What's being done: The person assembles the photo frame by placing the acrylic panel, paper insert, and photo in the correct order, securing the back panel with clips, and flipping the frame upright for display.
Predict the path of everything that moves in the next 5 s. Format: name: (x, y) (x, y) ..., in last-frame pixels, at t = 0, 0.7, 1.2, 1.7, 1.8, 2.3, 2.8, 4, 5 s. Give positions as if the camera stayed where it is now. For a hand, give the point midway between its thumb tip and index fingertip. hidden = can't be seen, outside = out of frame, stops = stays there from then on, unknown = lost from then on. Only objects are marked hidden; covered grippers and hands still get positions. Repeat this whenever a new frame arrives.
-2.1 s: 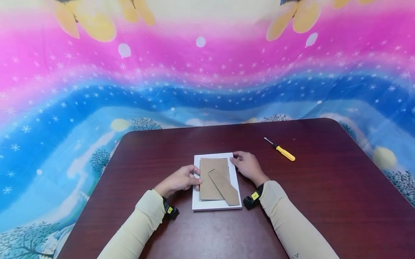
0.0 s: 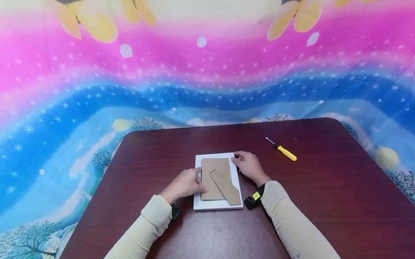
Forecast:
left hand: (206, 179) (210, 179) (216, 178) (224, 184) (224, 183) (224, 182) (224, 181) (223, 181) (202, 152)

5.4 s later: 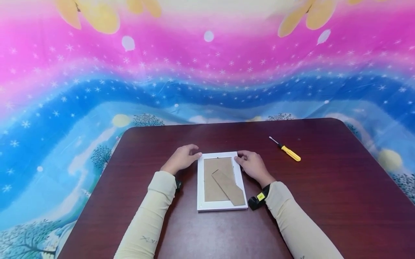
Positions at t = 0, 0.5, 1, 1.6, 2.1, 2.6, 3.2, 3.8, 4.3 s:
right hand: (238, 155) (238, 155) (238, 155) (238, 155) (238, 153) (251, 144) (272, 139) (281, 142) (282, 145)

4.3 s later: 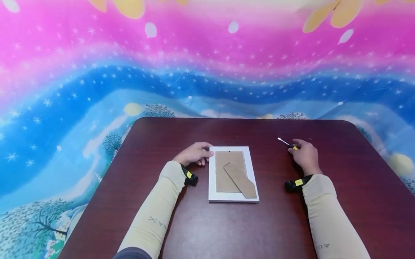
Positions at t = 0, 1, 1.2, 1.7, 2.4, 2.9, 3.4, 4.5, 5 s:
yellow-handled screwdriver: (295, 148) (294, 147) (296, 147) (296, 143) (282, 144) (276, 145) (271, 145) (257, 151) (250, 153)
right hand: (295, 144) (294, 143) (296, 142) (296, 138) (282, 139) (273, 139) (267, 139) (250, 148) (245, 152)

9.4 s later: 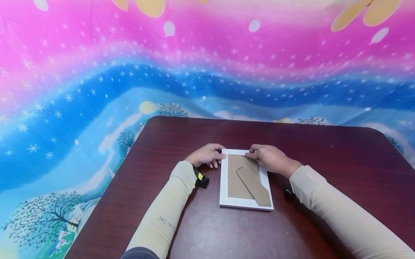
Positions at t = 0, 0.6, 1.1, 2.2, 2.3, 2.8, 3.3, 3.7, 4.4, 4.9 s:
yellow-handled screwdriver: (261, 160) (261, 160) (260, 160) (262, 160) (262, 160) (266, 165) (271, 171) (274, 174) (279, 178) (280, 182)
right hand: (253, 157) (253, 157) (252, 157) (254, 157) (255, 158) (259, 162) (264, 167) (266, 170) (270, 171) (269, 172)

